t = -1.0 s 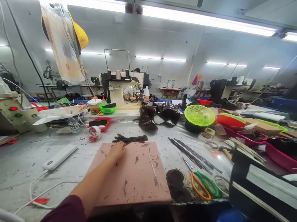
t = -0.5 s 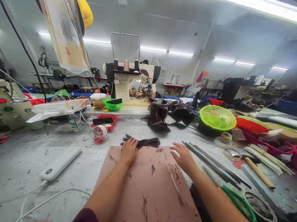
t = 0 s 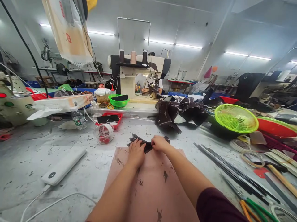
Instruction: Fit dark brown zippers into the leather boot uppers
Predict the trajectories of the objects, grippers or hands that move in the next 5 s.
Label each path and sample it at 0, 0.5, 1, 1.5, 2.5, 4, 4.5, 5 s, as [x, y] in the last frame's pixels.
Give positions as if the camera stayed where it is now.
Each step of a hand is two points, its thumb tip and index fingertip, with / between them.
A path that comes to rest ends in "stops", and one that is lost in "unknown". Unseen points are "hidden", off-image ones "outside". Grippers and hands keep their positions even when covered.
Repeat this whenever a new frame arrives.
dark brown zipper: hidden [150, 146] [175, 208] outside outside outside stops
left hand: [141, 150]/[145, 144] [144, 151]/[145, 146] [146, 151]/[145, 144] [149, 186]/[150, 184] [140, 220]/outside unknown
right hand: [154, 146]/[151, 146] [156, 149]/[155, 150] [176, 202]/[173, 201] outside/[161, 218] outside unknown

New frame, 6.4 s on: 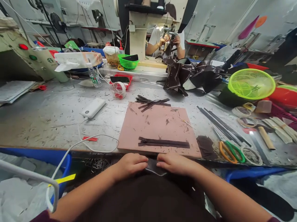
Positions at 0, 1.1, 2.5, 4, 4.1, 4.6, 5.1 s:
dark brown zipper: [164, 143] [164, 141] [162, 140] [176, 135] [176, 137] [183, 137] [189, 137]
dark brown leather boot upper: [155, 170] [160, 160] [167, 156] [170, 149] [169, 151] [174, 155] [178, 156]
left hand: [142, 164]/[148, 162] [141, 152]/[144, 152] [159, 168]/[152, 147] [171, 142]/[166, 141] [170, 145]/[169, 143] [182, 147]/[180, 145] [189, 144]/[188, 144]
right hand: [158, 162]/[158, 163] [154, 147]/[157, 149] [165, 142]/[170, 146] [183, 138]/[184, 137] [183, 139]/[184, 139] [189, 142]/[189, 142] [195, 142]/[195, 142]

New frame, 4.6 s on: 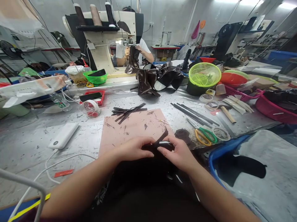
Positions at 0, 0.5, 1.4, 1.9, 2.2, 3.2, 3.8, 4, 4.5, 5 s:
dark brown zipper: [154, 144] [159, 142] [159, 135] [157, 133] [162, 137] [159, 137] [133, 146] [133, 147] [134, 146] [130, 149]
dark brown leather boot upper: [148, 165] [152, 165] [152, 157] [151, 157] [154, 161] [159, 152] [162, 162] [162, 168] [161, 172] [158, 174]
orange-handled scissors: [199, 134] [199, 134] [197, 135] [181, 167] [182, 168] [191, 154] [199, 135] stops
left hand: [154, 155]/[154, 153] [160, 150]/[160, 149] [157, 139]/[154, 142] [155, 136]/[153, 139] [159, 141]/[155, 145] [167, 137]/[165, 136] [162, 143]/[164, 143] [164, 145]/[167, 146] [162, 147]/[166, 149] [161, 150]/[164, 152]
right hand: [160, 148]/[160, 147] [164, 146]/[165, 145] [194, 139]/[193, 128] [177, 169]/[166, 160] [175, 168]/[164, 157] [194, 158]/[192, 146] [179, 134]/[175, 133] [169, 141]/[165, 143] [168, 144]/[165, 147] [167, 146]/[166, 149]

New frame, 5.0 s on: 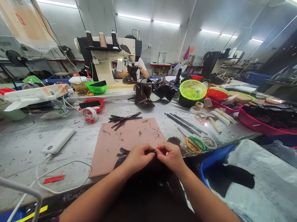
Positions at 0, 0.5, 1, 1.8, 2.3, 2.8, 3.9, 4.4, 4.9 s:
dark brown zipper: [124, 152] [121, 155] hidden hidden hidden hidden [134, 152] stops
dark brown leather boot upper: [148, 176] [147, 178] [140, 174] [134, 142] [129, 142] [135, 144] [136, 142] stops
white tape backing strip: hidden hidden hidden hidden hidden [138, 163] [180, 165] hidden hidden
left hand: [153, 154]/[155, 156] [150, 156]/[154, 157] [142, 167]/[145, 160] [99, 127]/[100, 126] [118, 165]/[121, 166] [121, 176]/[129, 172] [124, 160]/[125, 159] [125, 161]/[126, 158] [126, 160]/[127, 153]
right hand: [158, 150]/[156, 152] [156, 153]/[155, 156] [184, 165]/[190, 169] [147, 116]/[151, 118] [148, 150]/[147, 146] [152, 164]/[147, 164] [176, 148]/[178, 145] [145, 178]/[148, 182] unknown

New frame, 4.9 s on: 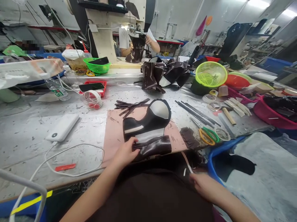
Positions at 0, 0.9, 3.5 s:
dark brown zipper: [148, 142] [134, 151] hidden
dark brown leather boot upper: [148, 131] [149, 129] [152, 142]
left hand: [138, 149]/[138, 142] [130, 127]/[126, 123] [132, 161]/[134, 162]

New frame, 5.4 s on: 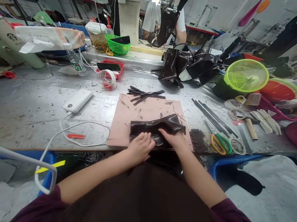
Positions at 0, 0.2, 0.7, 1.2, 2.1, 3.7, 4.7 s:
dark brown zipper: [155, 136] [138, 137] [138, 135] [139, 136] [138, 134] [154, 134] [151, 136]
dark brown leather boot upper: [158, 131] [158, 129] [156, 128] [157, 127] [154, 124] [159, 129] [160, 127]
left hand: [149, 154]/[151, 141] [158, 153]/[158, 139] [159, 154]/[161, 139] [165, 151]/[165, 136] [167, 150]/[165, 137] [146, 149]/[147, 142] [146, 149]/[148, 142]
right hand: [160, 129]/[163, 125] [160, 130]/[163, 124] [167, 126]/[167, 121] [170, 127]/[167, 121] [169, 125]/[167, 116] [204, 105]/[200, 105] [155, 132]/[155, 138]

